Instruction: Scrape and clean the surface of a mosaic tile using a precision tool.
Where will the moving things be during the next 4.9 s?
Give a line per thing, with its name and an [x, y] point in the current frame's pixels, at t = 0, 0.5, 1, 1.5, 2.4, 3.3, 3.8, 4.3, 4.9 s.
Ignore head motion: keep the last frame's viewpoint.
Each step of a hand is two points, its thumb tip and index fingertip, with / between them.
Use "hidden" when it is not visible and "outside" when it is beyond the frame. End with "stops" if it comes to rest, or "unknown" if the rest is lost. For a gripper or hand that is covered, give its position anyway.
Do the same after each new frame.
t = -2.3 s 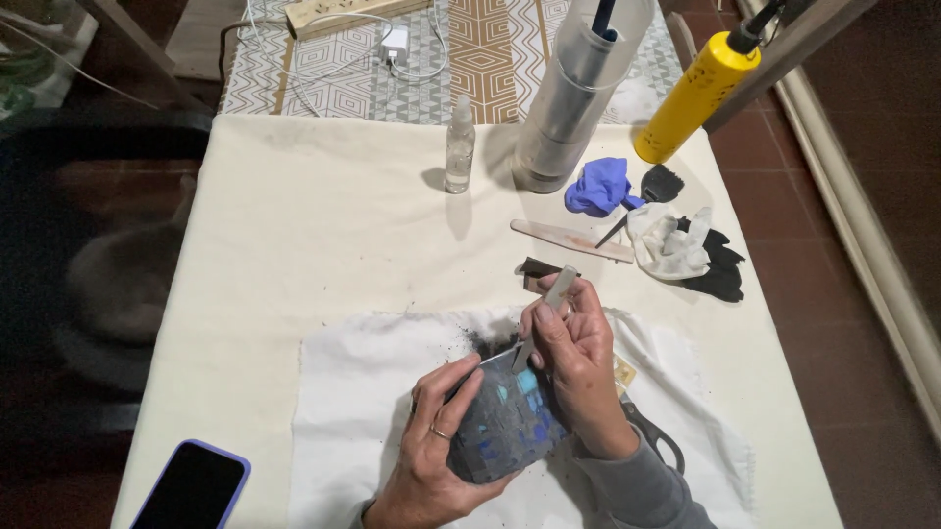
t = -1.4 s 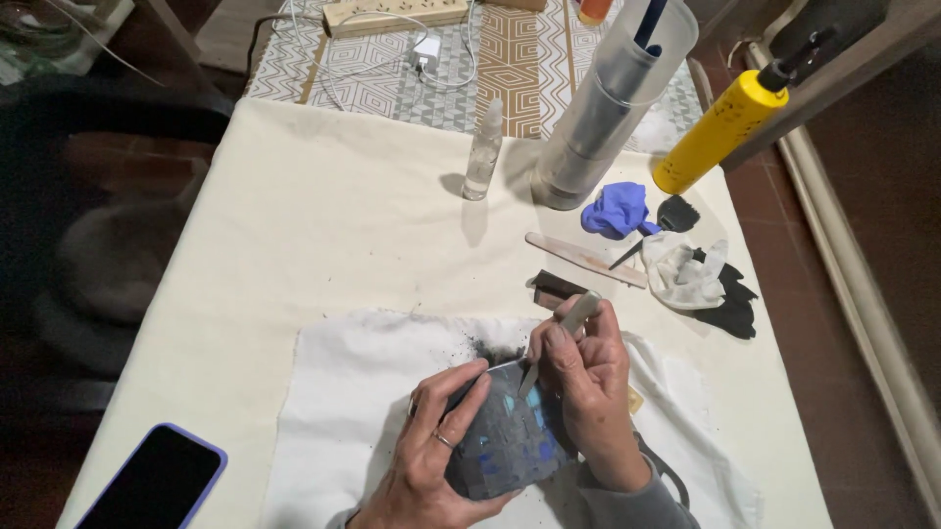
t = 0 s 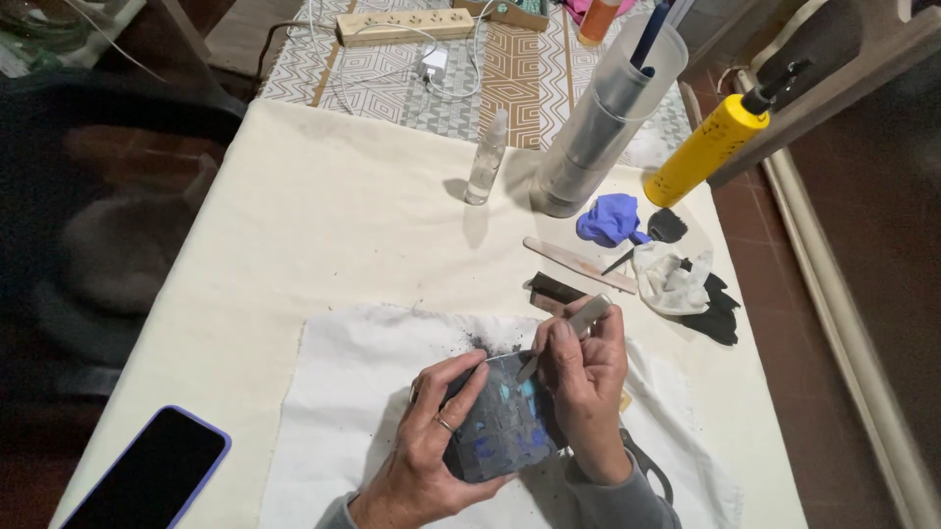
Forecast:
right hand: [559, 325]/[570, 311] [565, 326]/[580, 309] [545, 338]/[553, 320] [561, 327]/[574, 310] [566, 329]/[582, 322] [546, 327]/[549, 310] [557, 324]/[555, 307] [556, 324]/[555, 308] [540, 334]/[541, 317]

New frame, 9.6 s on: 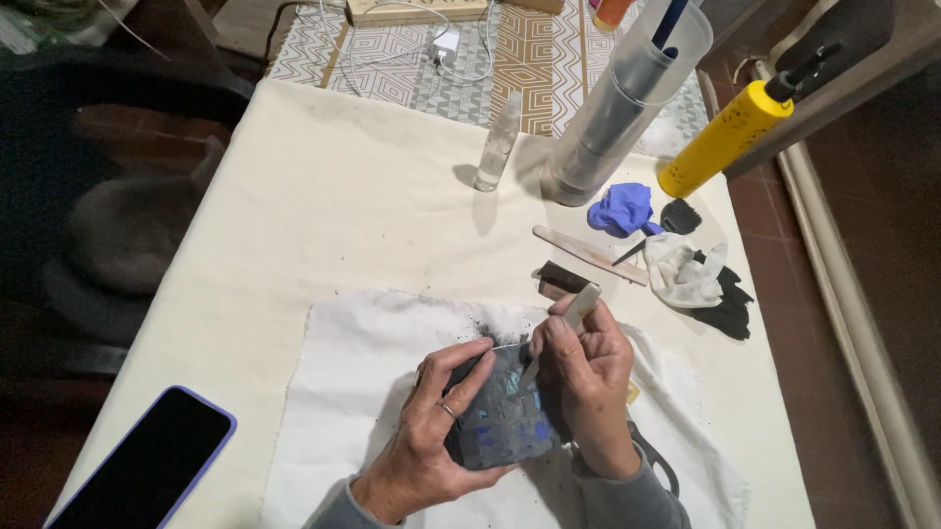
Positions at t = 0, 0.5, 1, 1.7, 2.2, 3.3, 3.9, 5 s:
flat metal scraping tool: [559, 331] [566, 327] [576, 327] [565, 331] [566, 332] [568, 330] [572, 329] [578, 331]
right hand: [551, 324]/[553, 310] [559, 319]/[567, 304] [578, 314]/[587, 300] [559, 318]/[569, 310] [558, 321]/[570, 313] [562, 318]/[571, 313] [570, 319]/[580, 309] [575, 318]/[586, 313]

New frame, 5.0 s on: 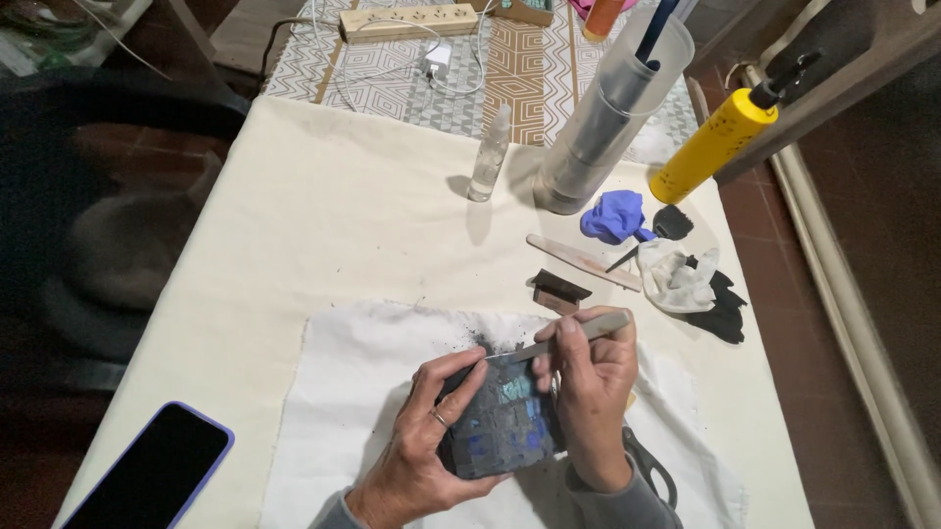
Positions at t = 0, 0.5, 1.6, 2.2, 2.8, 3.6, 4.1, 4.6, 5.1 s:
dark gray mosaic piece with blue tiles: [497, 414] [496, 414] [499, 415] [498, 414] [498, 414] [499, 415] [500, 416] [514, 417] [529, 404]
flat metal scraping tool: [572, 336] [570, 336] [562, 337] [558, 334] [556, 336] [559, 335] [561, 336] [644, 314] [662, 319]
left hand: [507, 472]/[494, 366] [506, 470]/[491, 364] [509, 466]/[493, 364] [510, 468]/[494, 364] [512, 468]/[494, 364] [509, 472]/[495, 365] [510, 472]/[497, 365] [525, 458]/[507, 349] [534, 459]/[526, 345]
right hand: [568, 323]/[579, 318] [570, 324]/[581, 316] [562, 320]/[557, 307] [560, 318]/[560, 305] [549, 328]/[560, 314] [552, 330]/[563, 319] [553, 328]/[560, 323] [655, 297]/[658, 293] [681, 300]/[666, 288]

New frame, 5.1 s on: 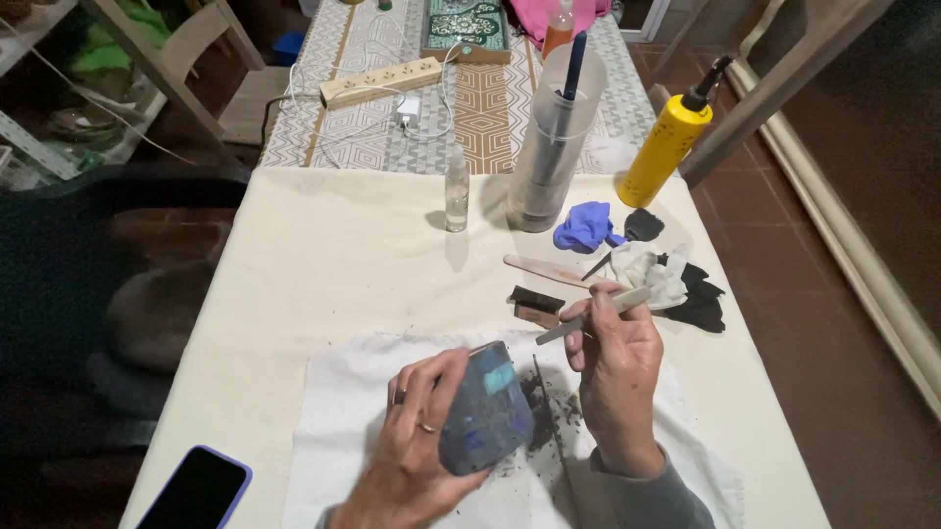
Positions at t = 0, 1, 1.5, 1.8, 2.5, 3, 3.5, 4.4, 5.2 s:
flat metal scraping tool: [593, 316] [542, 361] [525, 353] [507, 330] [492, 337] [485, 347] [497, 340] [495, 343] [502, 337]
left hand: [501, 461]/[464, 355] [501, 458]/[437, 380] [495, 462]/[443, 375] stops
right hand: [604, 295]/[594, 286] [551, 338]/[563, 310] [534, 331]/[525, 320] [506, 317]/[490, 317] [485, 328]/[497, 277] [478, 342]/[489, 290] [492, 329]/[509, 282] [489, 332]/[510, 286] [500, 327]/[519, 281]

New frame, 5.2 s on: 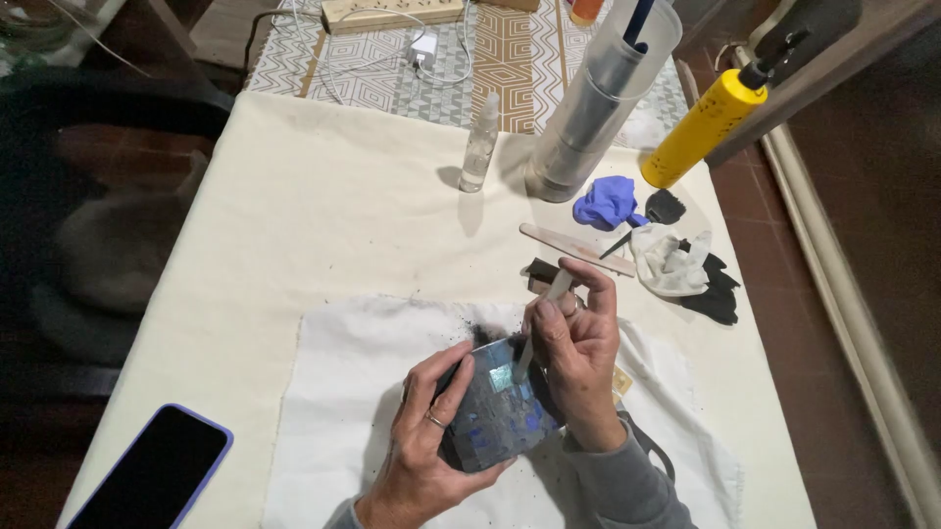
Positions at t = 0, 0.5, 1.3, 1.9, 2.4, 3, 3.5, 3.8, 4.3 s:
flat metal scraping tool: [541, 320] [537, 325] [521, 339] [524, 339] [525, 336] [527, 335] [528, 334] [533, 326] [533, 326]
right hand: [540, 310]/[565, 261] [533, 313]/[554, 262] [514, 336]/[522, 280] [516, 332]/[532, 280] [519, 328]/[530, 275] [520, 324]/[531, 273] [526, 320]/[545, 270] [533, 308]/[558, 265] [532, 311]/[556, 264]

